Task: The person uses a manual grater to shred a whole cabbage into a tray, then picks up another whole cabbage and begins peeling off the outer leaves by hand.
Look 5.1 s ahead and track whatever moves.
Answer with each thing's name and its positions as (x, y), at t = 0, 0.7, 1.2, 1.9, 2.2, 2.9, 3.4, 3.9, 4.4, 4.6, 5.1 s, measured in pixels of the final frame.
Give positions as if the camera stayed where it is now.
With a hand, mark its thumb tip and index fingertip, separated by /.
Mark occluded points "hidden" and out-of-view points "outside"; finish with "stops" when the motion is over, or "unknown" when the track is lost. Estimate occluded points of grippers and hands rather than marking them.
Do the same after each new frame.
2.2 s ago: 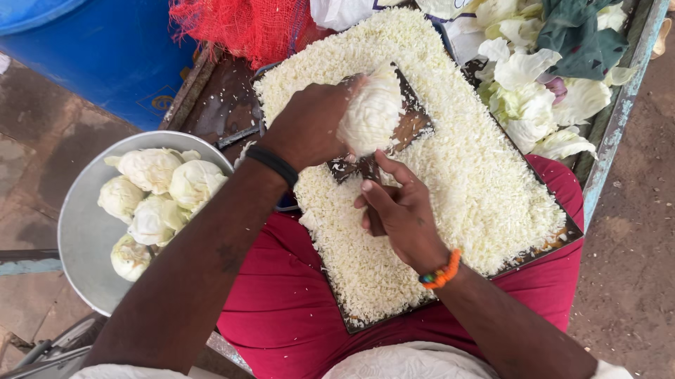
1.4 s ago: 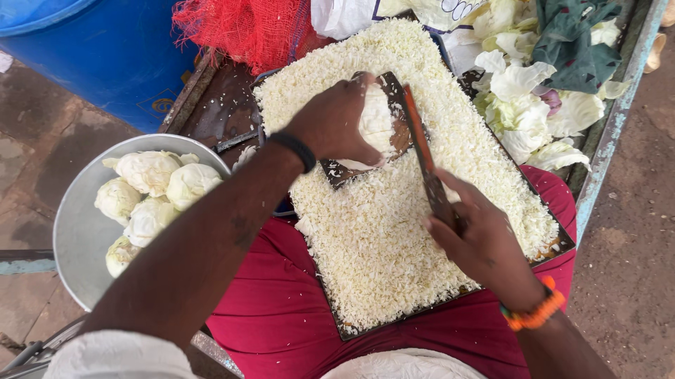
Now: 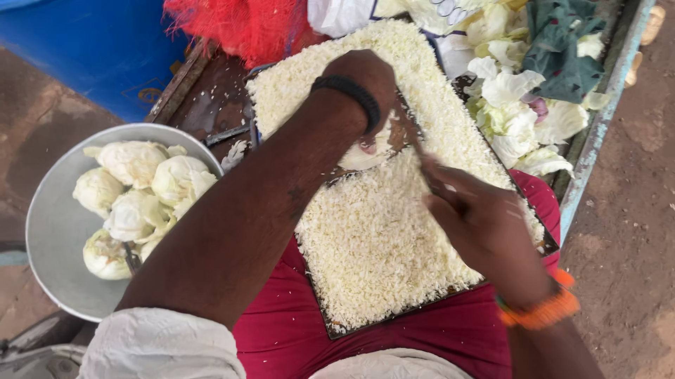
cut cabbage piece: (367, 149) (361, 152) (357, 153) (358, 154) (350, 138) (353, 165) (351, 164) (348, 162) (351, 161) (358, 151) (354, 119)
large chopping knife: (417, 145) (400, 155) (402, 141) (384, 170) (386, 160) (390, 155) (389, 144) (387, 145) (378, 183) (382, 178) (381, 129)
left hand: (364, 141)/(363, 101) (362, 133)/(360, 97) (360, 147)/(356, 102) (364, 146)/(351, 100) (359, 150)/(338, 101) (354, 157)/(348, 118) (354, 152)/(348, 113) (353, 152)/(346, 107) (354, 154)/(348, 112) (351, 189)/(350, 97) (348, 141)/(326, 77)
right hand: (423, 202)/(423, 167) (409, 198)/(412, 163) (409, 202)/(407, 172) (388, 203)/(387, 170) (390, 206)/(392, 167) (401, 195)/(400, 160) (403, 197)/(401, 160) (389, 202)/(385, 173) (378, 211)/(376, 175) (380, 207)/(380, 169) (397, 198)/(402, 158)

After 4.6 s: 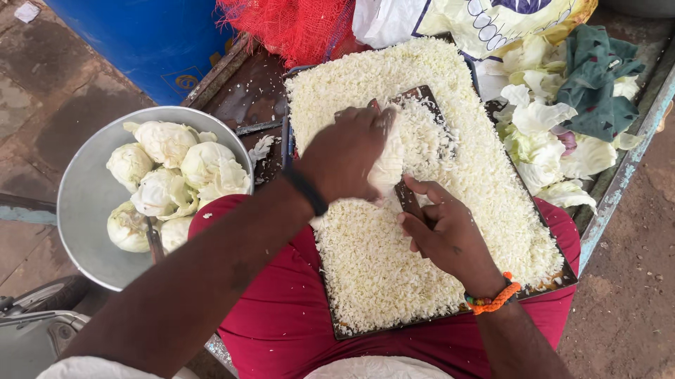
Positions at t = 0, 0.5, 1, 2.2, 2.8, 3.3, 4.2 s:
cut cabbage piece: (386, 163) (385, 133) hidden hidden (374, 143) (373, 157) (366, 134)
large chopping knife: (406, 193) (412, 145) (413, 171) (398, 163) (399, 148) (396, 169) (387, 181)
left hand: (375, 199)/(385, 111) (376, 153)/(363, 90) (388, 119)/(388, 114) (379, 110)/(381, 112) (371, 134)/(364, 106) (378, 108)/(377, 109) (376, 176)/(362, 104)
right hand: (402, 220)/(405, 183) (420, 214)/(429, 175) (419, 209)/(424, 175) (395, 209)/(397, 181) (403, 211)/(409, 178) (402, 209)/(399, 180) (384, 204)/(385, 176)

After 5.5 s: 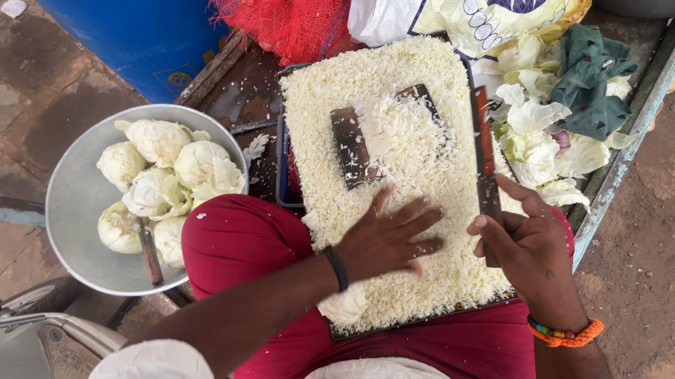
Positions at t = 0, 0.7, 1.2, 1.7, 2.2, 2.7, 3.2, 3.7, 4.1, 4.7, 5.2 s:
large chopping knife: (485, 163) (444, 145) (428, 150) (415, 156) (408, 158) (439, 150) (426, 131) (420, 156) (406, 171) (393, 179) (501, 181)
left hand: (415, 279)/(441, 240) (424, 77)/(380, 69) (405, 76)/(368, 68) (387, 67)/(366, 68) (369, 70)/(361, 56) (386, 47)/(384, 36) (395, 72)/(384, 101) (411, 73)/(373, 67) (397, 65)/(361, 66) (379, 67)/(355, 63) (461, 63)/(452, 55)
right hand: (478, 221)/(497, 184) (453, 203)/(456, 171) (437, 204)/(437, 175) (425, 204)/(423, 183) (413, 204)/(411, 176) (453, 228)/(452, 184) (444, 193)/(444, 169) (431, 195)/(426, 173) (427, 209)/(423, 185) (402, 213)/(399, 191) (525, 243)/(518, 208)

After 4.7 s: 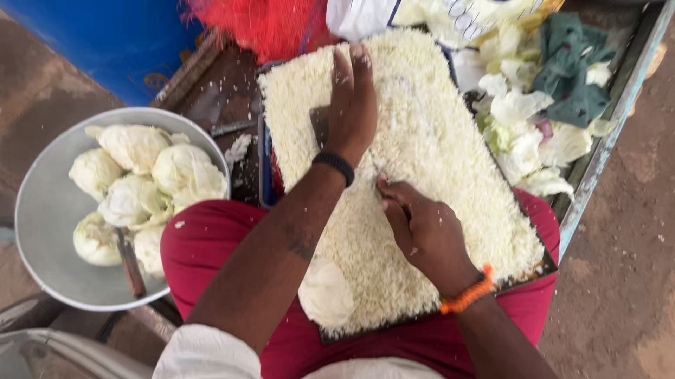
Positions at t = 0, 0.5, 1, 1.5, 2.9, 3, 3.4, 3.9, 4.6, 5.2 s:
large chopping knife: (378, 171) (486, 168) (479, 159) (425, 140) (379, 163) (385, 170) (428, 145) (426, 145) (397, 159) (385, 159)
left hand: (360, 55)/(337, 51) (443, 49)/(434, 41) (438, 200)/(440, 177) (400, 65)/(354, 56) (364, 54)/(334, 51) (363, 53)/(331, 49) (361, 37)/(365, 28) (376, 64)/(354, 93) (384, 58)/(340, 55) (354, 50)/(328, 37)
right hand: (388, 204)/(384, 183) (510, 229)/(503, 195) (478, 215)/(486, 177) (431, 196)/(429, 166) (391, 195)/(388, 180) (405, 206)/(399, 182) (451, 220)/(443, 187) (432, 196)/(430, 163) (403, 191)/(405, 169) (399, 204)/(398, 183)

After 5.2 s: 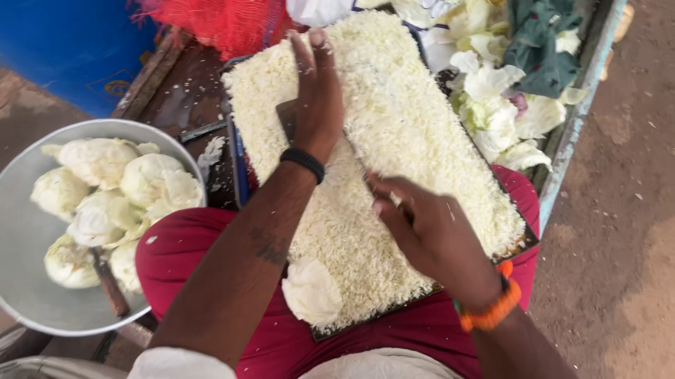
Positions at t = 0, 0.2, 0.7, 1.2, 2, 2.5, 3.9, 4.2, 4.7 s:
large chopping knife: (359, 160) (350, 168) (484, 138) (414, 139) (383, 162) (368, 173) (381, 153) (369, 147) (356, 164)
left hand: (315, 51)/(292, 38) (314, 55)/(287, 36) (439, 118)/(405, 134) (397, 143)/(389, 122) (347, 63)/(309, 61) (332, 65)/(300, 45) (355, 63)/(310, 61) (342, 59)/(305, 60) (320, 58)/(294, 55)
right hand: (377, 205)/(374, 183) (363, 200)/(358, 172) (497, 212)/(497, 176) (439, 206)/(432, 167) (394, 202)/(387, 175) (381, 212)/(376, 185) (394, 193)/(389, 167) (386, 197)/(383, 173) (365, 205)/(360, 179)

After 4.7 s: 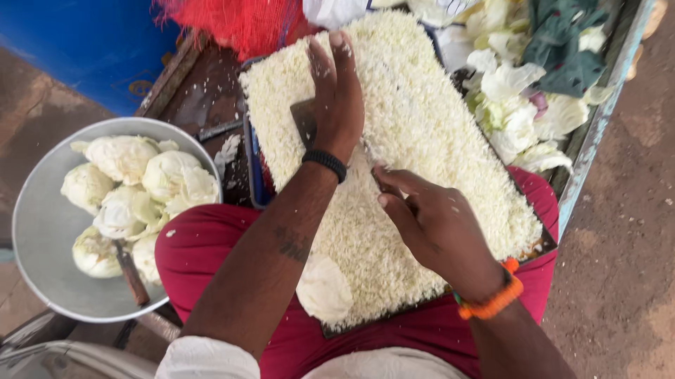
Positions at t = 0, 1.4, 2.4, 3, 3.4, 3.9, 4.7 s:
large chopping knife: (370, 158) (398, 141) (432, 138) (411, 137) (389, 153) (379, 157) (416, 124)
left hand: (335, 51)/(310, 48) (373, 47)/(335, 47) (383, 119)/(358, 56) (385, 70)/(338, 50) (367, 53)/(329, 54) (344, 48)/(319, 47) (363, 50)/(356, 57)
right hand: (378, 199)/(374, 173) (411, 185)/(406, 159) (453, 223)/(442, 181) (427, 203)/(428, 170) (399, 191)/(394, 160) (387, 194)/(380, 163) (434, 196)/(435, 164)

